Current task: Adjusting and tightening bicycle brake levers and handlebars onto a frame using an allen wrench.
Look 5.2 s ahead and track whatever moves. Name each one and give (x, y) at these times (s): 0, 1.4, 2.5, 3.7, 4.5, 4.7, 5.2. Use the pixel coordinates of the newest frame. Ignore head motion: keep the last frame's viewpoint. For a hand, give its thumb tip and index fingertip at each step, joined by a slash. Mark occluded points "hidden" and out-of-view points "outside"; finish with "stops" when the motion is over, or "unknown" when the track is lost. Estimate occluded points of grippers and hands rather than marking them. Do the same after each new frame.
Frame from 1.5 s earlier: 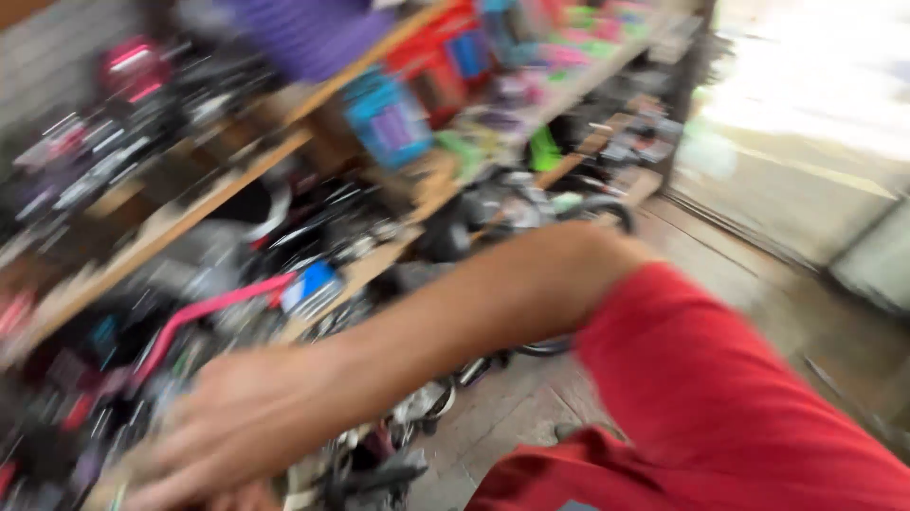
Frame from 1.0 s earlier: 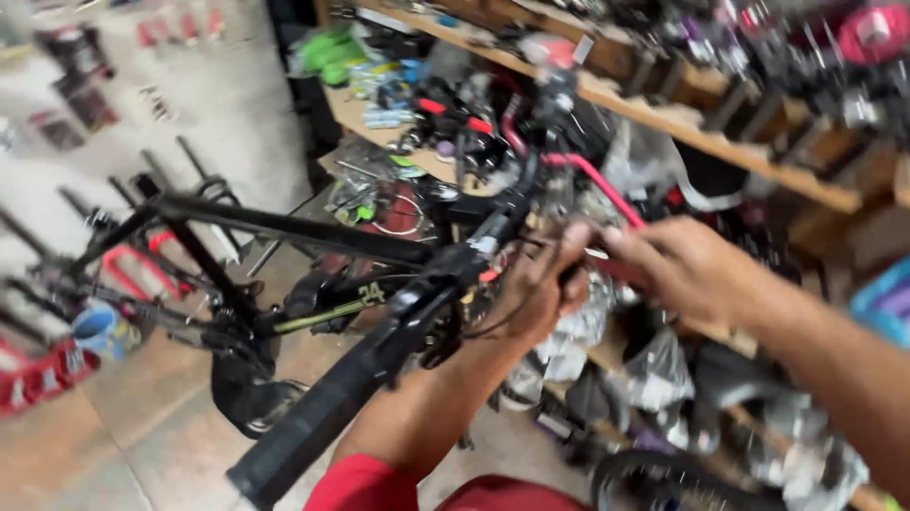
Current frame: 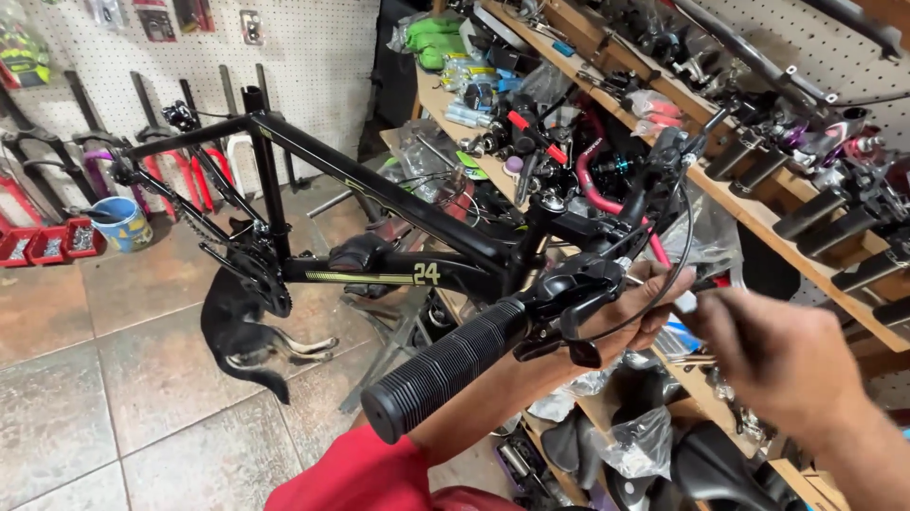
folding allen key multi-tool: (680, 301) (680, 302) (682, 316) (661, 294) (659, 293) (628, 307) (650, 290)
black bicycle handlebar with brake levers: (620, 241) (620, 241) (620, 241) (630, 258) (634, 252) (623, 253) (620, 244)
left hand: (683, 270)/(669, 297) (672, 266)/(682, 305) (689, 281)/(682, 303) (619, 308)/(640, 251) (608, 283)/(601, 250) (611, 277)/(601, 256) (610, 264)/(605, 247)
right hand: (694, 317)/(695, 314) (693, 339)/(702, 319) (689, 325)/(696, 312) (644, 296)/(654, 321) (622, 299)/(651, 317) (654, 277)/(622, 320) (619, 288)/(612, 300)

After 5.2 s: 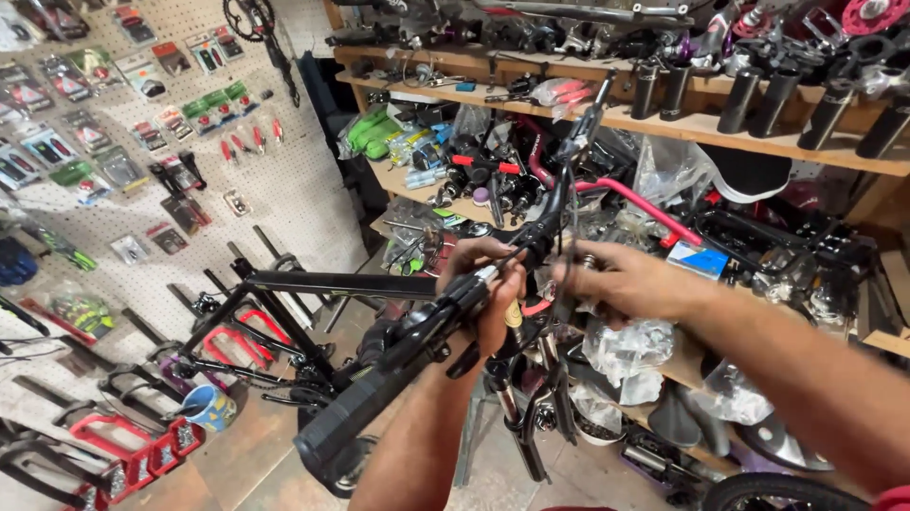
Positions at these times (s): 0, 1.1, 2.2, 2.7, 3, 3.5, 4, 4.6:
folding allen key multi-tool: (580, 264) (570, 273) (572, 244) (577, 240) (576, 240) (579, 234) (575, 226) (567, 229)
black bicycle handlebar with brake levers: (532, 241) (534, 247) (517, 246) (504, 254) (504, 252) (513, 247) (523, 232) (527, 240)
left hand: (519, 267)/(509, 255) (518, 277)/(509, 261) (504, 290)/(499, 267) (497, 294)/(492, 272) (497, 293)/(493, 272) (513, 285)/(505, 268) (526, 275)/(520, 249) (537, 282)/(529, 240)
right hand: (550, 277)/(560, 286) (551, 288)/(595, 298) (565, 260)/(590, 245) (595, 256)/(600, 224) (600, 230)/(588, 220) (568, 242)/(605, 240) (557, 235)/(579, 224) (546, 213)/(562, 240)

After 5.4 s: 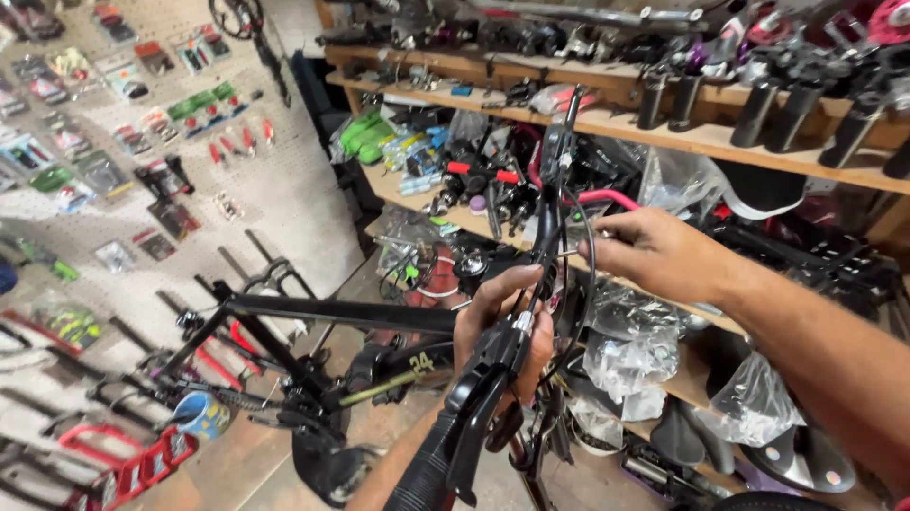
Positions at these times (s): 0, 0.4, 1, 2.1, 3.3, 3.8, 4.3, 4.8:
folding allen key multi-tool: (590, 247) (588, 272) (578, 279) hidden (569, 269) (585, 299) (575, 289) (580, 292)
black bicycle handlebar with brake levers: (545, 258) (545, 264) (543, 270) (534, 275) (530, 276) (531, 285) stops
left hand: (545, 322)/(541, 281) (548, 313)/(543, 280) (549, 319)/(544, 281) (529, 330)/(528, 283) (511, 314)/(509, 287) (508, 331)/(505, 300) (506, 344)/(505, 303) (511, 317)/(507, 296)
right hand: (585, 259)/(601, 279) (573, 275)/(586, 269) (570, 284)/(596, 255) (600, 245)/(616, 264) (576, 269)/(590, 305) (582, 324)/(612, 309) (572, 309)/(596, 292) (562, 284)/(590, 317)

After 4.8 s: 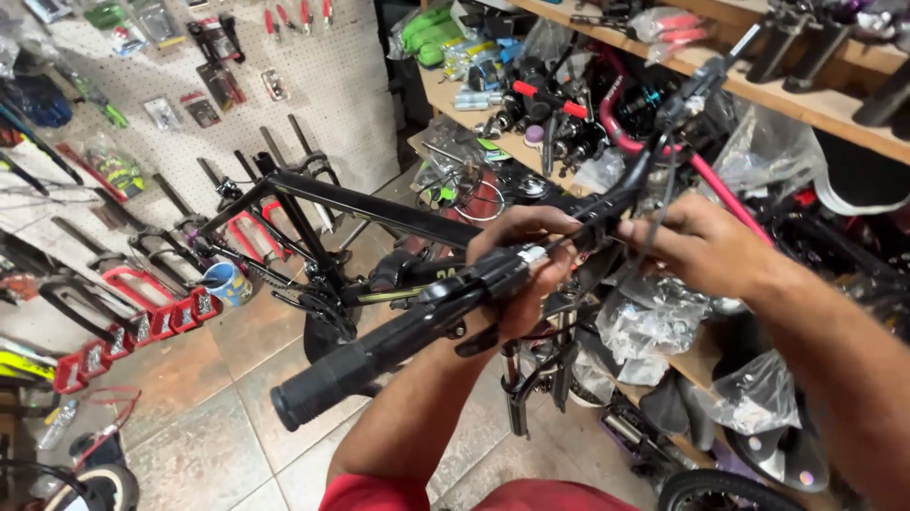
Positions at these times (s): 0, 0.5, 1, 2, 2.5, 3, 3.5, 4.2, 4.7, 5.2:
folding allen key multi-tool: (636, 244) (625, 246) (621, 258) (624, 262) (631, 250) (628, 248) (652, 256) (654, 244) (636, 260) (619, 246)
black bicycle handlebar with brake levers: (594, 220) (597, 215) (579, 210) (562, 222) (558, 216) (553, 219) (595, 226) (604, 219) (614, 219) (614, 223)
left hand: (567, 251)/(568, 228) (563, 241)/(566, 221) (544, 268)/(557, 229) (555, 278)/(554, 241) (545, 281)/(555, 240) (535, 276)/(555, 238) (571, 260)/(584, 233) (575, 252)/(577, 232) (578, 258)/(577, 237) (563, 260)/(558, 245)
right hand: (619, 231)/(638, 272) (623, 242)/(625, 275) (609, 282)/(638, 268) (634, 288)/(646, 261) (666, 246)/(645, 251) (619, 266)/(641, 269) (621, 280)/(625, 289) (649, 252)/(679, 269) (638, 276)/(670, 277) (642, 262)/(659, 264)

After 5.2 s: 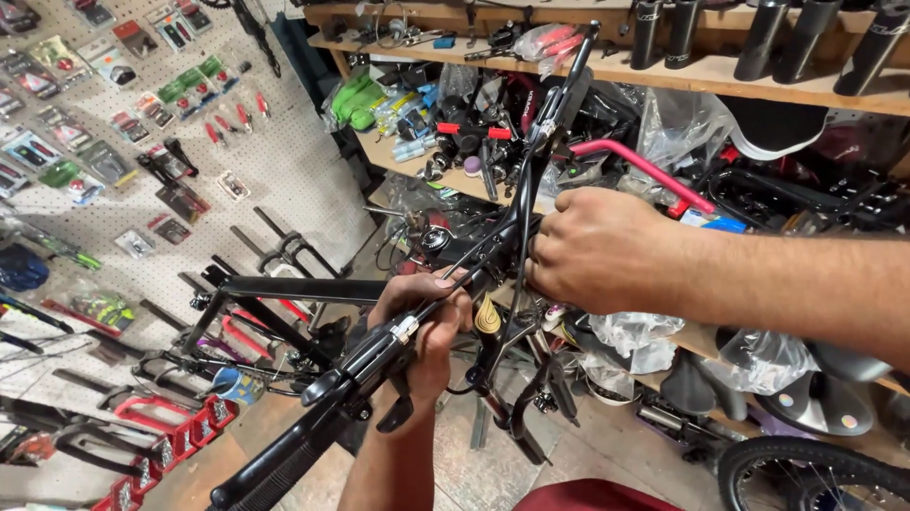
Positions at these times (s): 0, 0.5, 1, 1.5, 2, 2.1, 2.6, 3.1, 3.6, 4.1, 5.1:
folding allen key multi-tool: (532, 263) (534, 249) (537, 235) (536, 227) (534, 225) (535, 218) (527, 221) (539, 236) (533, 234) (554, 233) (604, 232)
black bicycle handlebar with brake levers: (495, 253) (478, 260) (470, 245) (482, 236) (447, 262) (443, 265) (430, 270) (452, 271) (430, 292) (436, 294) (431, 306)
left hand: (455, 303)/(453, 287) (448, 304)/(446, 283) (470, 276)/(467, 259) (468, 284)/(463, 270) (455, 319)/(455, 276) (453, 321)/(456, 275) (444, 319)/(451, 270) (461, 308)/(458, 269) (457, 319)/(457, 279) (462, 316)/(459, 281) (469, 331)/(455, 267)
right hand: (555, 272)/(574, 269) (564, 258)/(580, 271) (519, 243)/(556, 266) (539, 246)/(561, 240) (538, 237)/(546, 209) (561, 224)/(549, 201) (519, 226)/(557, 207) (542, 245)/(556, 248) (538, 248)/(545, 228) (574, 234)/(556, 218) (587, 256)/(620, 244)

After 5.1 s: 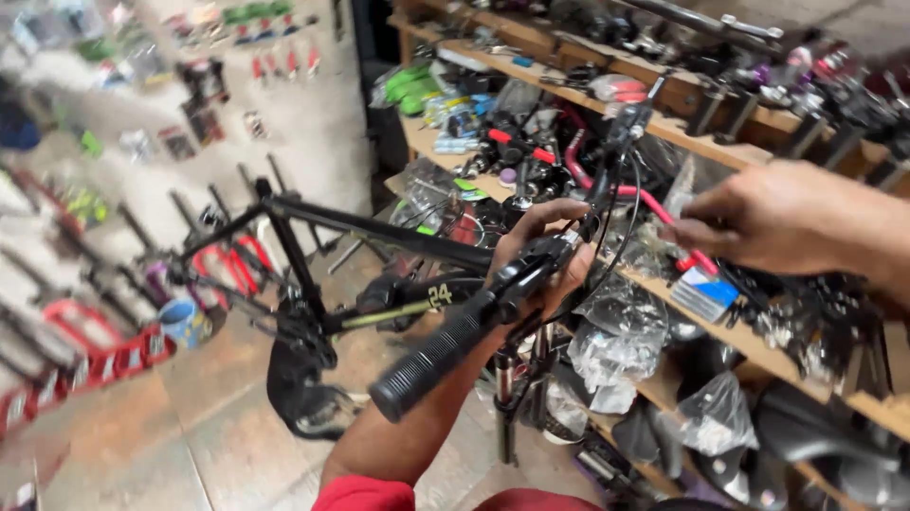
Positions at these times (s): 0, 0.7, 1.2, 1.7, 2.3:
folding allen key multi-tool: (682, 231) outside outside outside (373, 444)
black bicycle handlebar with brake levers: (590, 220) (510, 261) stops
left hand: (582, 263)/(582, 211) outside outside outside (367, 461)/(390, 473)
right hand: (668, 244)/(687, 247) outside/(520, 489) outside outside (369, 441)/(372, 442)

